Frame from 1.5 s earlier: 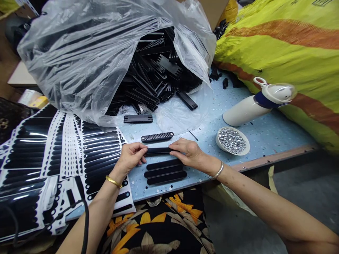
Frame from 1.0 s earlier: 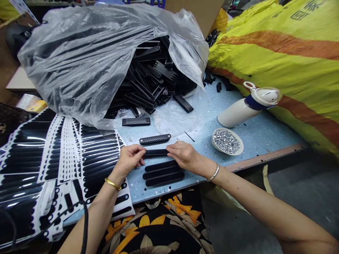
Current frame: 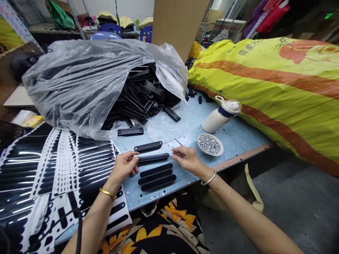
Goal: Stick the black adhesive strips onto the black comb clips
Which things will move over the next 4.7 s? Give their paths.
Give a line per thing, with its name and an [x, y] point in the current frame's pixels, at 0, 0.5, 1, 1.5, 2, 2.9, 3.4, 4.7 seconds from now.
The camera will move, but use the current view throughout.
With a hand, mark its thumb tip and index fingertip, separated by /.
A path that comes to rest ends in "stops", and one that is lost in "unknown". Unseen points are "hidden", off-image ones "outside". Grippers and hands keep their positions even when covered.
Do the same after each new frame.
black comb clip: [154, 158] [163, 157] [160, 157] [159, 158] [154, 158] [155, 158] [155, 159] [154, 164]
left hand: [141, 157]/[140, 155] [157, 161]/[159, 153] [153, 160]/[157, 159] [154, 161]/[159, 153] [150, 160]/[151, 159] [149, 161]/[151, 154] [153, 156]/[152, 159] [77, 201]/[77, 194]
right hand: [173, 155]/[171, 152] [166, 156]/[168, 151] [163, 155]/[166, 157] [167, 147]/[168, 155] [160, 154]/[164, 157] [162, 144]/[164, 154] [159, 153]/[165, 159] [110, 203]/[108, 186]

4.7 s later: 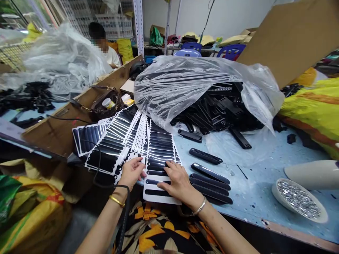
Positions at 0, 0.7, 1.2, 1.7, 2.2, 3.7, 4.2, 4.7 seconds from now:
black comb clip: [206, 156] [206, 156] [206, 156] [206, 156] [206, 156] [206, 156] [199, 154] [203, 158]
black adhesive strip: [158, 173] [158, 173] [163, 171] [237, 163] [223, 161] [226, 172] [222, 160] [219, 150]
white sheet of black adhesive strips: [162, 157] [162, 157] [162, 157] [153, 160] [156, 151] stops
left hand: [147, 163]/[143, 159] [152, 173]/[149, 173] [160, 171]/[156, 174] [145, 165]/[142, 161] [208, 156]/[207, 154] [201, 176]/[202, 179] [194, 157]/[191, 155] [191, 157]/[194, 156]
right hand: [159, 181]/[161, 168] [159, 185]/[161, 174] [162, 168]/[160, 169] [248, 163]/[241, 165] [236, 175]/[227, 170] [230, 177]/[226, 178] unknown

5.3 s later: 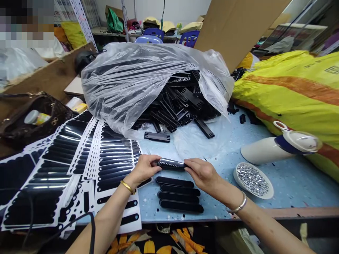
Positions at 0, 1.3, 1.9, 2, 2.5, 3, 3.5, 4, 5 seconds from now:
right hand: [186, 166]/[180, 163] [183, 165]/[181, 169] [183, 166]/[182, 170] [183, 166]/[183, 170] [182, 166]/[182, 170] [181, 166]/[182, 170] [181, 167]/[178, 165] [182, 168]/[178, 166] [210, 168]/[207, 169]

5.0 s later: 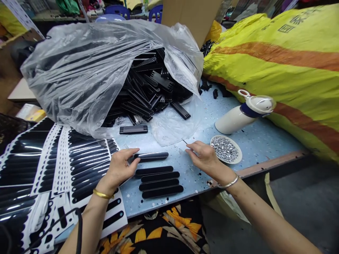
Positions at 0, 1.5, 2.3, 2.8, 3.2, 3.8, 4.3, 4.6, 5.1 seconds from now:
black adhesive strip: [151, 156] [158, 155] [162, 155] stops
thin black pick tool: [186, 143] [181, 156] [170, 156] [168, 156] [167, 155] [165, 154] [167, 155] [167, 155] [184, 146]
left hand: [138, 157]/[140, 151] [157, 162]/[160, 153] [161, 158]/[165, 158] [162, 158]/[165, 158] [161, 158]/[164, 159] [161, 158]/[164, 158] [163, 157]/[165, 157] stops
right hand: [187, 148]/[185, 150] [185, 155]/[182, 158] [175, 157]/[173, 166] [176, 157]/[175, 168] [175, 158]/[174, 167] [172, 156]/[170, 161] [171, 157]/[169, 162] [171, 157]/[169, 163] [187, 146]/[183, 142]

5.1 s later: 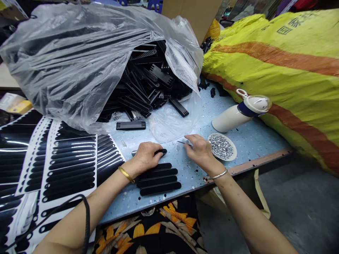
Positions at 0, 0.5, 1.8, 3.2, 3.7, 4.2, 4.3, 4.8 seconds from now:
black comb clip: [150, 152] [150, 152] [151, 155] [153, 154] [153, 154] [151, 153] [153, 154] [154, 159]
black adhesive strip: [159, 151] [160, 151] [155, 152] [154, 152] [154, 152] [151, 152] [153, 153] [154, 158]
left hand: [161, 153]/[163, 152] [160, 153]/[164, 152] [142, 155]/[147, 158] [143, 156]/[147, 156] [142, 156]/[147, 156] [143, 156]/[147, 154] [142, 152]/[145, 151] [146, 156]/[143, 158]
right hand: [185, 143]/[181, 139] [167, 151]/[165, 153] [163, 149]/[166, 154] [165, 151]/[169, 154] [164, 150]/[170, 155] [161, 147]/[165, 156] [160, 148]/[165, 157] [164, 153]/[168, 159]

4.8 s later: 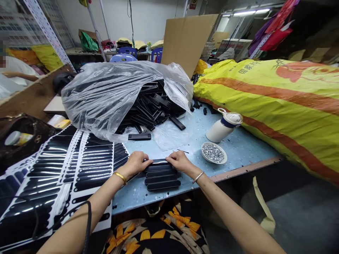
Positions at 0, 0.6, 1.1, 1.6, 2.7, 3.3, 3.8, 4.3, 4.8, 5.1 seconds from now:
black comb clip: [159, 168] [152, 166] [158, 162] [159, 163] [159, 172] hidden hidden hidden hidden hidden
black comb clip: [159, 162] [156, 161] [162, 158] [159, 158] [159, 166] [149, 140] [149, 140] [148, 140] [152, 153] [151, 152]
bunch of black comb clips: [162, 179] [160, 180] [156, 173] [157, 174] [159, 181] [159, 171] [157, 162] [156, 164] [153, 167] [154, 167]
left hand: [153, 159]/[150, 162] [162, 187]/[162, 189] [143, 173]/[142, 171] [147, 150]/[152, 150] [147, 181]/[146, 160] [145, 160]/[139, 167] [149, 169]/[150, 157] [138, 149]/[143, 144] [144, 155]/[146, 157] [144, 150]/[147, 148]
right hand: [167, 157]/[170, 164] [154, 170]/[159, 161] [172, 166]/[174, 156] [164, 167]/[166, 157] [173, 189]/[169, 169] [168, 157]/[171, 168] [176, 175]/[170, 158] [172, 178]/[166, 156] [161, 180]/[153, 158] [159, 172]/[157, 153]

